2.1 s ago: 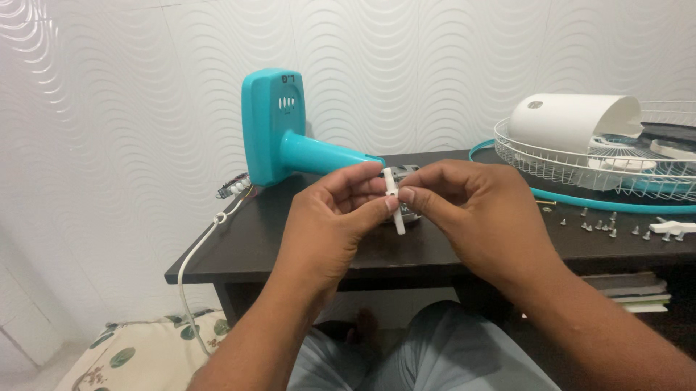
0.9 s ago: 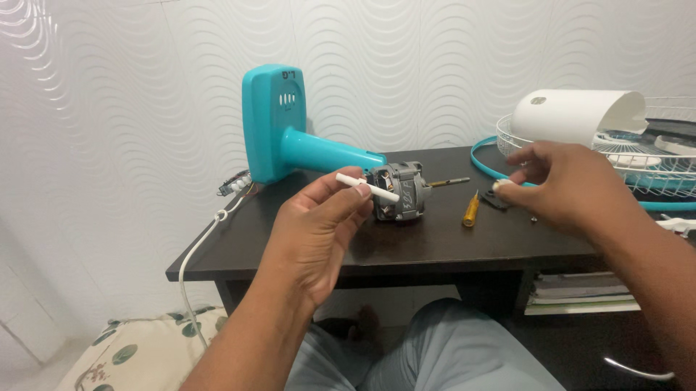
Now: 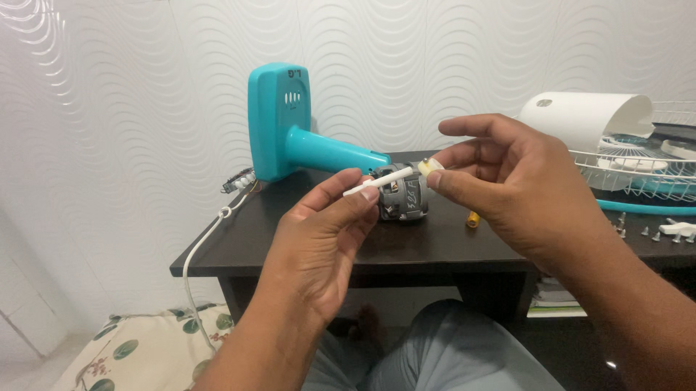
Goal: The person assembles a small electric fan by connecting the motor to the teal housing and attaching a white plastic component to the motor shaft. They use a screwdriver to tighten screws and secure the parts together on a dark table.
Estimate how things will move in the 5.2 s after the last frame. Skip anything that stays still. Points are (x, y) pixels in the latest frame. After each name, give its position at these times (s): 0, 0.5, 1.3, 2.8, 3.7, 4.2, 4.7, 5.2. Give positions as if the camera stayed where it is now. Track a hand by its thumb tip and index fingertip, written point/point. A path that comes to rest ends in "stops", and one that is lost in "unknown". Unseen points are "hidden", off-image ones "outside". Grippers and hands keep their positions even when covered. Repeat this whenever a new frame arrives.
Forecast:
white plastic shaft: (378, 181) (392, 176) (395, 190) (397, 208) (372, 213) (374, 213) (367, 202) (367, 200)
small cream plastic gear: (430, 168) (426, 190) (416, 195) hidden (373, 212) (373, 210) (367, 202) (368, 198)
left hand: (370, 192)/(360, 174) (389, 183)/(380, 156) (396, 193)/(384, 172) (373, 205)/(391, 221) (359, 200)/(374, 214) (362, 199)/(374, 213) (351, 193)/(365, 204) (360, 200)/(364, 202)
right hand: (432, 181)/(448, 138) (420, 209)/(423, 133) (413, 213)/(404, 126) (398, 202)/(428, 152) (379, 241)/(407, 194) (391, 236)/(396, 222) (376, 219)/(383, 218) (372, 210)/(380, 217)

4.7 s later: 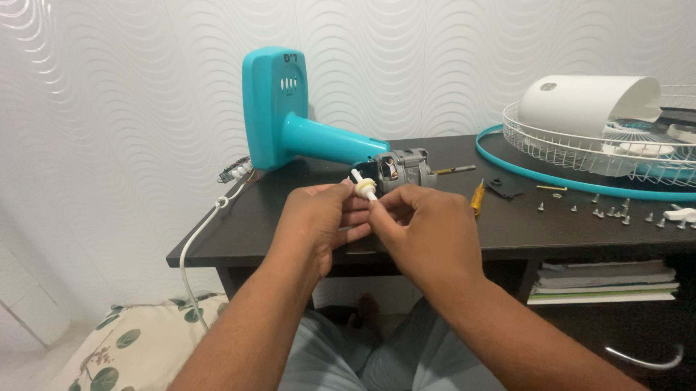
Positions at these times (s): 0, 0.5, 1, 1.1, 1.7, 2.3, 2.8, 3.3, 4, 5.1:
left hand: (350, 180)/(363, 191) (359, 187)/(363, 189) (356, 185)/(362, 189) (355, 186)/(360, 189) (345, 181)/(338, 150) (358, 194)/(357, 158) (359, 192)/(358, 163) (351, 192)/(357, 159) (350, 190)/(358, 162) (355, 194)/(362, 169)
right hand: (375, 205)/(382, 204) (370, 196)/(379, 204) (371, 198)/(379, 207) (369, 195)/(378, 203) (368, 190)/(378, 198) (367, 187)/(378, 193) (369, 186)/(379, 185) (365, 181)/(383, 187) (370, 183)/(379, 183) (371, 181)/(383, 178)

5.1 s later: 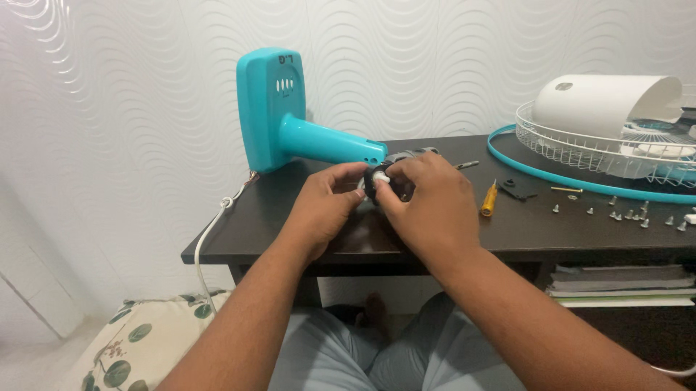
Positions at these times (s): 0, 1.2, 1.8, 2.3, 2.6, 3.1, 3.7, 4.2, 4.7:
white plastic shaft: (381, 177) (376, 176) (376, 177) (379, 178) (379, 178) (385, 180) (415, 158) (435, 152) (415, 165)
small cream plastic gear: (378, 177) hidden hidden (376, 177) (376, 177) (379, 179) (416, 158) (436, 152) (415, 165)
grey fan motor with black gearbox: (400, 168) (399, 168) (399, 169) (400, 177) (399, 173) (400, 173) (405, 183) stops
right hand: (378, 182)/(390, 178) (377, 181)/(391, 187) (377, 183)/(388, 186) (423, 175)/(422, 152) (398, 187)/(403, 166) (390, 185)/(399, 181) (443, 154)/(437, 168) (464, 152)/(458, 160) (444, 160)/(441, 170)

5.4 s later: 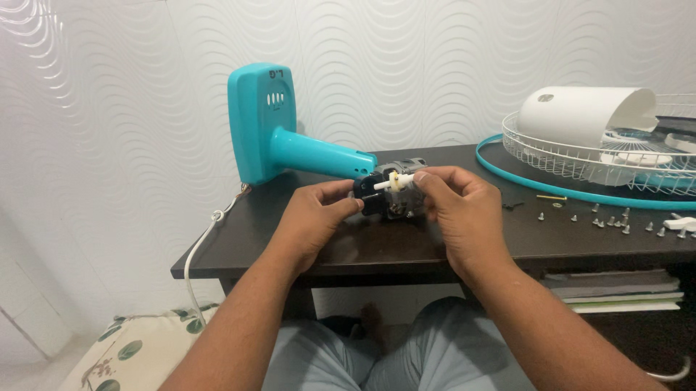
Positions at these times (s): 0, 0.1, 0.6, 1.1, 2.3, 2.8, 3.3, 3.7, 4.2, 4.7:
white plastic shaft: (397, 181) (397, 181) (387, 187) (378, 196) (377, 194) (379, 194) (394, 188) (389, 195) (367, 208) (369, 207)
small cream plastic gear: (395, 181) (396, 181) (388, 186) (377, 195) (375, 194) (370, 195) (363, 191) (352, 180) (361, 187) (365, 192)
left hand: (359, 205)/(359, 186) (360, 202)/(359, 185) (376, 205)/(369, 170) (379, 206)/(374, 189) (371, 202)/(371, 174) (368, 201)/(373, 196) (356, 188)/(367, 193) (348, 180)/(357, 177) (356, 188)/(362, 177) (361, 192)/(367, 181)
right hand: (419, 177)/(415, 178) (419, 175)/(415, 176) (412, 180)/(406, 183) (405, 186)/(400, 191) (394, 197)/(392, 192) (396, 193)/(392, 195) (420, 181)/(413, 194) (419, 189)/(408, 192) (388, 202)/(384, 204) (388, 203)/(386, 204)

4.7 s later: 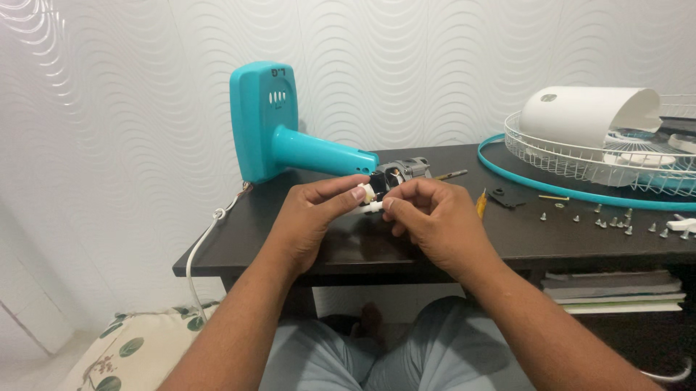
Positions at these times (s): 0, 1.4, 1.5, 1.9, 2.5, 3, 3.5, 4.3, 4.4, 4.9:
white plastic shaft: (370, 207) (373, 205) (376, 202) (386, 191) (384, 193) (377, 196) (376, 199) (384, 191) stops
small cream plastic gear: (365, 192) (360, 189) (353, 183) (353, 188) (363, 196) (373, 197) (377, 199) (387, 191) stops
left hand: (361, 192)/(368, 181) (352, 188)/(362, 180) (345, 181)/(354, 174) (351, 193)/(354, 177) (359, 203)/(363, 185) (369, 206)/(371, 186) (371, 204)/(373, 184) (346, 185)/(340, 170) (356, 192)/(345, 170) (359, 195)/(355, 171)
right hand: (388, 204)/(387, 205) (394, 195)/(390, 197) (401, 194)/(395, 195) (410, 185)/(403, 186) (409, 189)/(404, 188) (395, 197)/(392, 194) (390, 201)/(390, 198) (397, 192)/(398, 192) stops

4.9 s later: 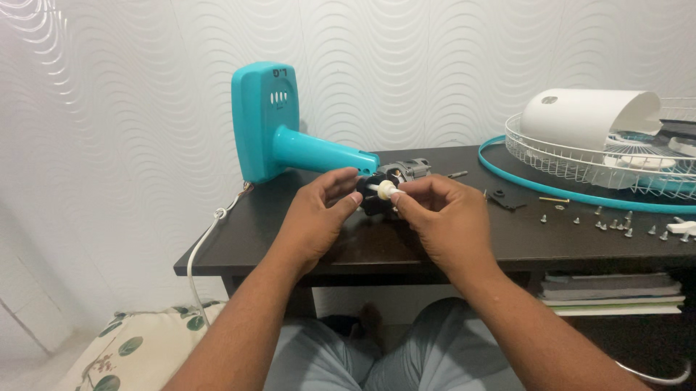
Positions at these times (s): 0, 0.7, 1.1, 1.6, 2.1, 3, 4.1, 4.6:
white plastic shaft: (386, 190) (381, 193) (381, 193) (375, 191) stops
small cream plastic gear: (386, 190) (382, 193) (381, 193) (374, 190) stops
right hand: (395, 195)/(394, 195) (387, 203)/(390, 198) (383, 198)/(390, 197) (376, 193)/(382, 187) stops

